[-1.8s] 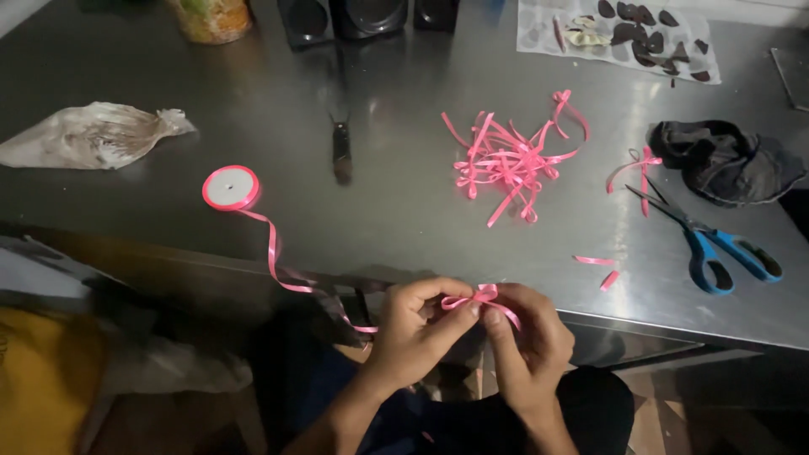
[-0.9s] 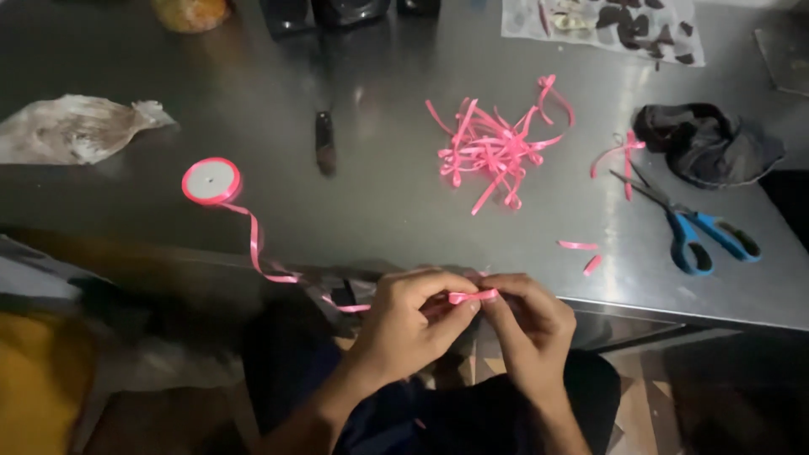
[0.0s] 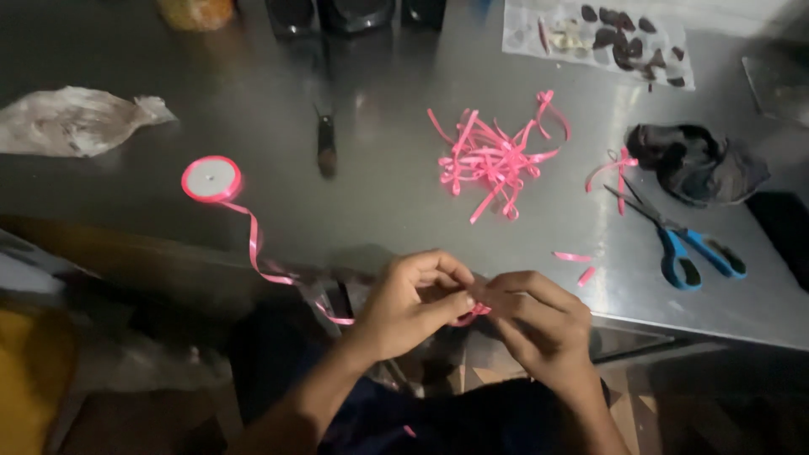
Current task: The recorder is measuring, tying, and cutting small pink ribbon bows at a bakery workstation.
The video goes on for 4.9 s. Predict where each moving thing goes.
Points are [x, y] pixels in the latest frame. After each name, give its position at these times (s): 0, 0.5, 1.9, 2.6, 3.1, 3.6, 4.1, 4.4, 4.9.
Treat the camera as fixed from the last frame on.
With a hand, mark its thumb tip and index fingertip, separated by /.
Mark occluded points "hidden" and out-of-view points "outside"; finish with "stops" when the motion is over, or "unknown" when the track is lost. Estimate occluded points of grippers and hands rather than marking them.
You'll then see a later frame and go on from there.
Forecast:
blue-handled scissors: [678, 238] [678, 238] [672, 251] [608, 352] [468, 315] [457, 302] [450, 301] [454, 285] [615, 230]
pink ribbon bow: [477, 310] [518, 256] [479, 211] [477, 217] [485, 267] [473, 270] [454, 271] [456, 253] [479, 145]
pink ribbon strand: [272, 278] [275, 277] [261, 283] [265, 284] [261, 278] [258, 276] [253, 277] [251, 278] [285, 242]
left hand: [469, 294]/[471, 286] [470, 279]/[472, 288] [435, 233]/[433, 241] [440, 233]/[441, 249] [438, 248]/[440, 266] [424, 245]/[424, 264] [421, 241]/[425, 215] [428, 237]/[438, 253] [480, 134]/[476, 121]
right hand: [488, 309]/[481, 291] [527, 252]/[533, 245] [698, 274]/[705, 237] [612, 376]/[616, 327] [473, 356]/[468, 318] [466, 346]/[462, 314] [468, 341]/[453, 315] [485, 318]/[460, 297] [599, 263]/[605, 231]

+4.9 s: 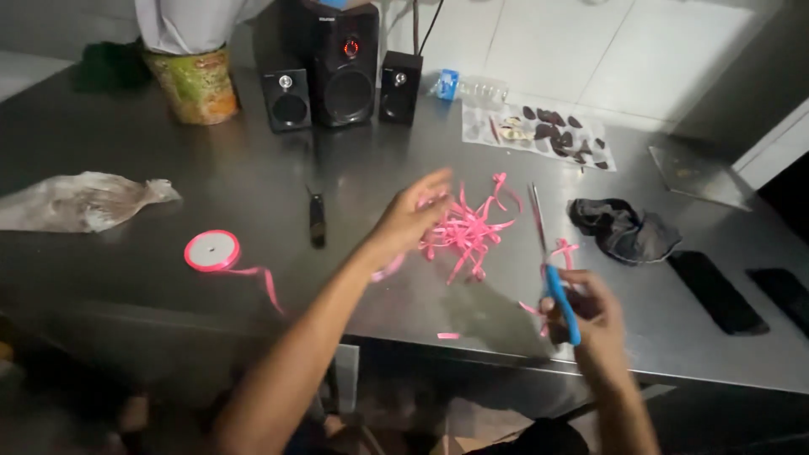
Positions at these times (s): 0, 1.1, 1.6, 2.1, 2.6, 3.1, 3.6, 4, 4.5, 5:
blue-handled scissors: [552, 274] hidden hidden [601, 282] stops
pink ribbon spool: [211, 250] [191, 253] [199, 255] [220, 240] stops
pink ribbon bow: hidden hidden hidden hidden [508, 368] [482, 369] [470, 359] [445, 367] [447, 382] [443, 394]
pink ribbon strand: [276, 301] hidden hidden [315, 421] [308, 362] [276, 355] [265, 358] [251, 357] stops
left hand: [443, 203]/[439, 193] [205, 254]/[192, 242] [186, 254]/[191, 250] [255, 284]/[246, 258] [479, 359]/[480, 381] [474, 358]/[468, 364] [413, 360]/[418, 377] [410, 364]/[424, 360] [439, 383]/[438, 366] [437, 395]/[440, 390]

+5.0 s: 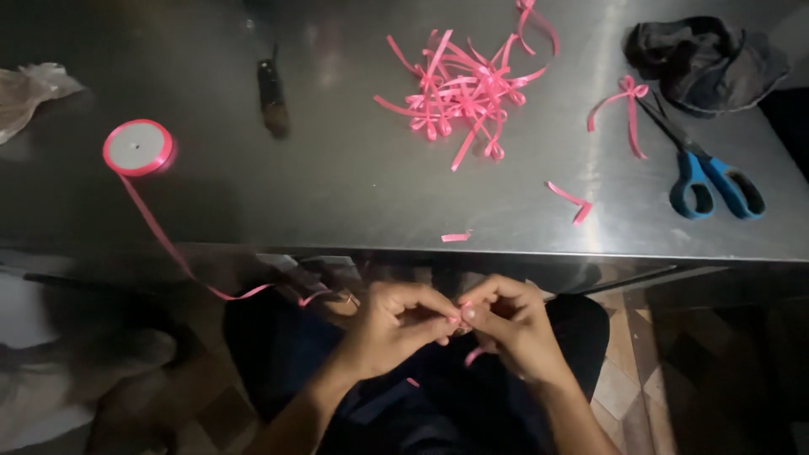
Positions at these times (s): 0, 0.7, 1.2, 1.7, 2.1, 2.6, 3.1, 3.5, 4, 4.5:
pink ribbon bow: [461, 316] [443, 306] [426, 313] [436, 327] [441, 320] [446, 314] [459, 313] [455, 313] [469, 317] [479, 323]
pink ribbon strand: [230, 297] [237, 292] [232, 283] [238, 284] [238, 284] [240, 287] [246, 288] [243, 289] [247, 289] [251, 286]
left hand: [453, 321]/[457, 315] [439, 305]/[443, 290] [429, 286]/[426, 266] [429, 296]/[403, 285] [448, 334]/[438, 278] [449, 318]/[433, 272] [455, 324]/[434, 270] [454, 319]/[418, 266] [457, 317]/[424, 265] [469, 316]/[470, 308]
right hand: [467, 309]/[465, 309] [449, 315]/[451, 307] [438, 342]/[436, 331] [447, 388]/[453, 383] [485, 388]/[467, 362] [470, 346]/[479, 323] [461, 330]/[475, 314] [456, 340]/[460, 332] [466, 349]/[468, 330] [473, 330]/[476, 310]

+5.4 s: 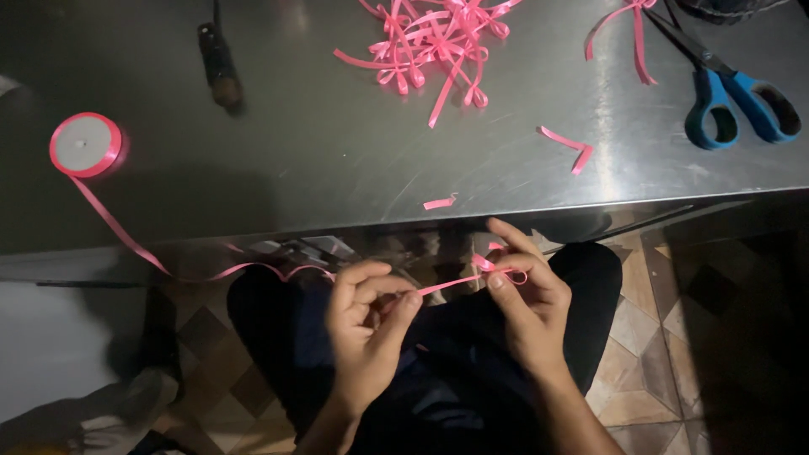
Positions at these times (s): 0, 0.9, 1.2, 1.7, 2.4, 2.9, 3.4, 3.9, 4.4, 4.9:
pink ribbon bow: [487, 268] [460, 284] [458, 281] [450, 288] [452, 313] [457, 293] [473, 284] [480, 274] [503, 240] [439, 126]
pink ribbon strand: [221, 273] [209, 282] [201, 280] [197, 282] [195, 286] [195, 288] [203, 282] [201, 291] [204, 287] [181, 284]
left hand: [415, 297]/[389, 270] [455, 293]/[454, 289] [449, 287]/[450, 285] [441, 285]/[442, 283] [441, 302]/[446, 289] [447, 307]/[453, 296] [454, 303]/[459, 302] [451, 298]/[456, 291] [440, 298]/[441, 292] [396, 218]/[400, 224]
right hand: [491, 279]/[487, 271] [466, 298]/[462, 297] [461, 309]/[457, 309] [465, 295]/[461, 280] [456, 308]/[448, 292] [455, 289]/[461, 284] [475, 280]/[475, 272] [491, 265]/[495, 257] [526, 219]/[535, 211] [473, 85]/[478, 91]

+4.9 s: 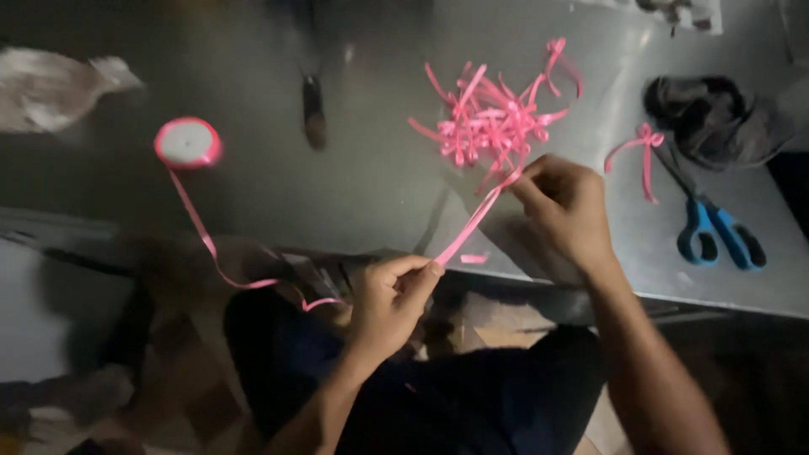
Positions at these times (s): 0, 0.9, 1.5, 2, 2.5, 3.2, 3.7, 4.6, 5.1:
blue-handled scissors: [705, 215] [710, 235] [681, 317] [653, 398] [479, 335] [449, 313] [520, 212] [644, 234] [644, 234]
pink ribbon bow: [490, 202] [473, 222] [464, 217] [485, 227] [475, 236] [407, 270] [424, 179] hidden hidden
pink ribbon strand: [243, 286] [252, 280] [236, 284] [257, 274] [239, 282] [207, 287] [221, 305] [341, 295] [500, 352]
pink ribbon bow with long tails: [647, 140] [647, 140] [627, 142] [610, 143] stops
left hand: [440, 270]/[440, 276] [426, 280]/[429, 285] [414, 277]/[423, 286] [435, 283]/[434, 281] [436, 285]/[437, 287] [402, 274]/[405, 283] [421, 178]/[427, 193] [495, 340]/[499, 310] [474, 333]/[475, 319]
right hand: [523, 177]/[525, 182] [728, 266]/[729, 236] unknown

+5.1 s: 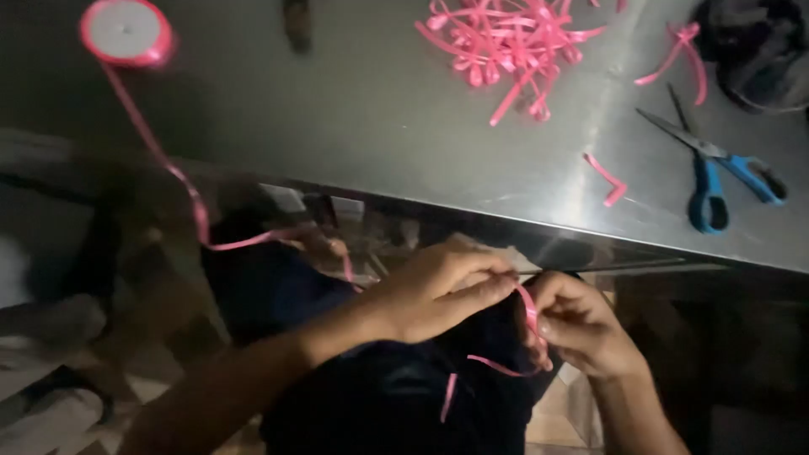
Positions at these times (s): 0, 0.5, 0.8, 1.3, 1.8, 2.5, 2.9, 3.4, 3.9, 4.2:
pink ribbon strand: [527, 303] [506, 286] [511, 292] [507, 278] [504, 297] [479, 291] [475, 305] [461, 290] [458, 289] [452, 291]
left hand: [506, 284]/[508, 267] [507, 288]/[507, 278] [502, 274]/[487, 289] [469, 266]/[466, 279] [440, 290]/[444, 303] [466, 295]/[470, 291] [468, 302]/[456, 299] [460, 304]/[466, 287] [452, 293]/[460, 280] [451, 280]/[449, 258]
right hand: [541, 324]/[537, 317] [530, 296]/[519, 308] [532, 300]/[529, 313] [551, 292]/[549, 301] [612, 296]/[586, 303] [486, 292]/[491, 291] [473, 303]/[470, 296] [470, 295]/[468, 290] [475, 307]/[467, 294] [468, 309]/[459, 296]

